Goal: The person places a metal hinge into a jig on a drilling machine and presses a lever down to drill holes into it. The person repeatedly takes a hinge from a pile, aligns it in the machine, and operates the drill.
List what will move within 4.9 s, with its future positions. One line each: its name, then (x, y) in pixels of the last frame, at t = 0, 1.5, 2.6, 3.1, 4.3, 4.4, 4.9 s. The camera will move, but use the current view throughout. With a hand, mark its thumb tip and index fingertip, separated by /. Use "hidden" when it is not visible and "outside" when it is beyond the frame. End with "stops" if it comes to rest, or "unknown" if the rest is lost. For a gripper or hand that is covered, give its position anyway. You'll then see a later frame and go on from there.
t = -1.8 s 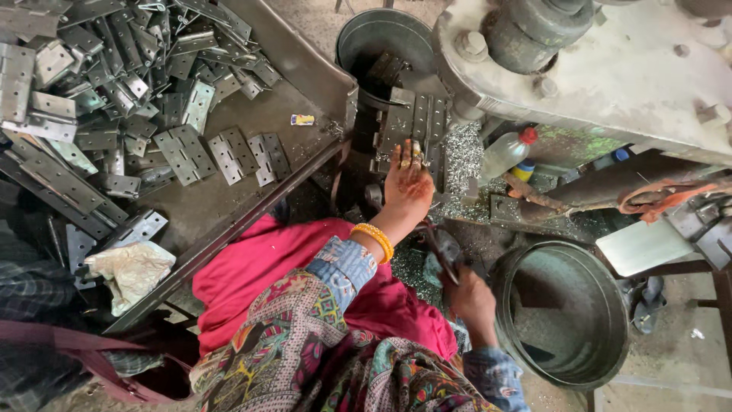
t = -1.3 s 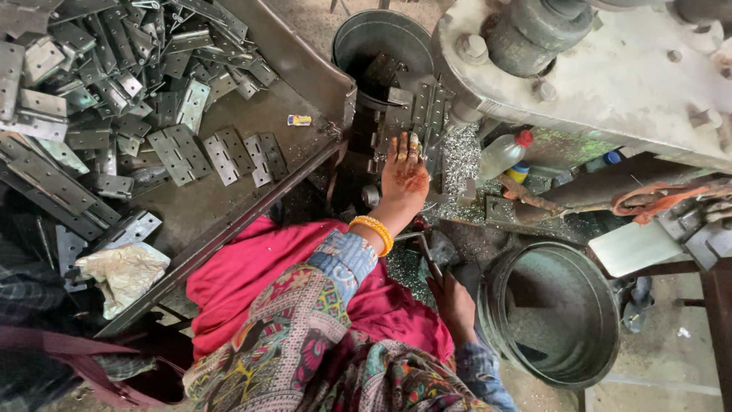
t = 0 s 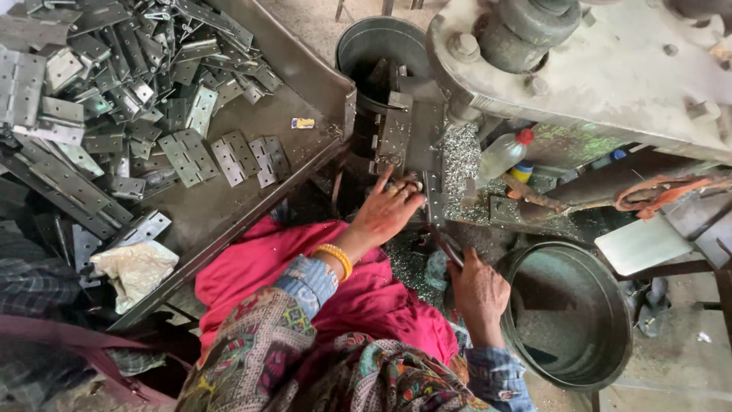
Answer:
metal lever handle: (448, 250) (440, 259) (442, 254) (441, 251) (437, 259) (440, 260) (428, 261)
steel hinge with holes: (409, 183) (420, 137) (424, 127) (424, 127) (424, 127) (424, 127) (423, 117)
steel hinge with holes: (234, 158) (234, 158) (227, 189) (223, 203) (420, 160) (421, 162) (416, 156)
left hand: (416, 204)/(423, 189) (388, 143)/(389, 124) (239, 150)/(227, 139) (231, 166)/(213, 152) (420, 186)/(412, 162) (418, 187)/(412, 164) (411, 184)/(407, 161)
right hand: (449, 264)/(466, 261) (447, 283)/(456, 279) (449, 272)/(465, 262) (444, 269)/(461, 259) (438, 277)/(451, 273) (440, 276)/(453, 273) (430, 277)/(443, 277)

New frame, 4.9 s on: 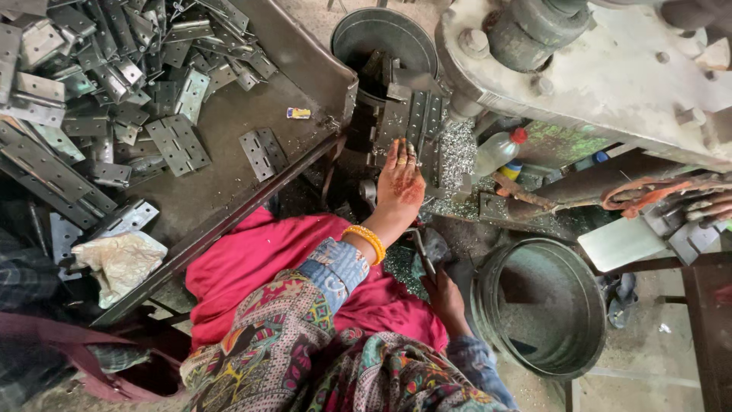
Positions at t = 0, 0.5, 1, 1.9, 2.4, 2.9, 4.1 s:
metal lever handle: (424, 256) (423, 255) (429, 258) (442, 247) stops
steel hinge with holes: (427, 111) (430, 96) hidden hidden hidden hidden hidden
steel hinge with holes: (421, 150) (423, 136) (424, 131) (449, 149) (428, 174) (426, 153) (427, 130)
left hand: (413, 178)/(409, 155) (412, 170)/(410, 149) (413, 162)/(413, 142) (449, 171)/(450, 159) (416, 200)/(412, 193) (422, 172)/(417, 157) (397, 142)/(397, 121)
right hand: (427, 273)/(439, 273) (419, 273)/(431, 274) (427, 276)/(439, 277) (443, 263)/(458, 253) (442, 264)/(457, 254) (443, 270)/(459, 261) (442, 270)/(450, 269)

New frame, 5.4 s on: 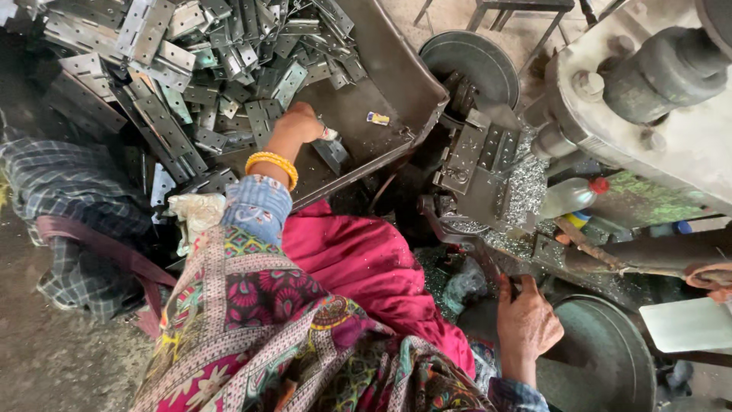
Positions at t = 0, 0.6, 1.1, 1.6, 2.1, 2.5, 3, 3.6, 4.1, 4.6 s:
metal lever handle: (492, 267) (488, 267) (482, 276) (479, 275) (470, 279) (476, 280) (482, 276) (486, 272) (501, 273) (490, 275)
steel hinge with holes: (498, 149) (498, 149) (507, 142) (513, 127) hidden hidden hidden hidden hidden hidden
steel hinge with holes: (329, 150) (482, 186) (490, 180) (497, 166) (503, 147) (506, 144) (513, 142) (502, 156) (515, 175) (498, 174)
left hand: (327, 131)/(309, 120) (472, 226)/(474, 210) (474, 206)/(468, 190) (481, 189)/(479, 170) (485, 180)/(487, 161) (484, 168)/(489, 149) (488, 174)/(489, 160) (483, 188)/(488, 165) (514, 196)/(517, 184) (485, 195)/(485, 177)
right hand: (503, 278)/(523, 281) (493, 281)/(514, 280) (480, 295)/(495, 296) (476, 294)/(486, 302) (467, 295)/(478, 307) (474, 291)/(483, 304) (473, 295)/(487, 302) (495, 286)/(517, 286) (520, 269)/(529, 272) (508, 280)/(515, 287)

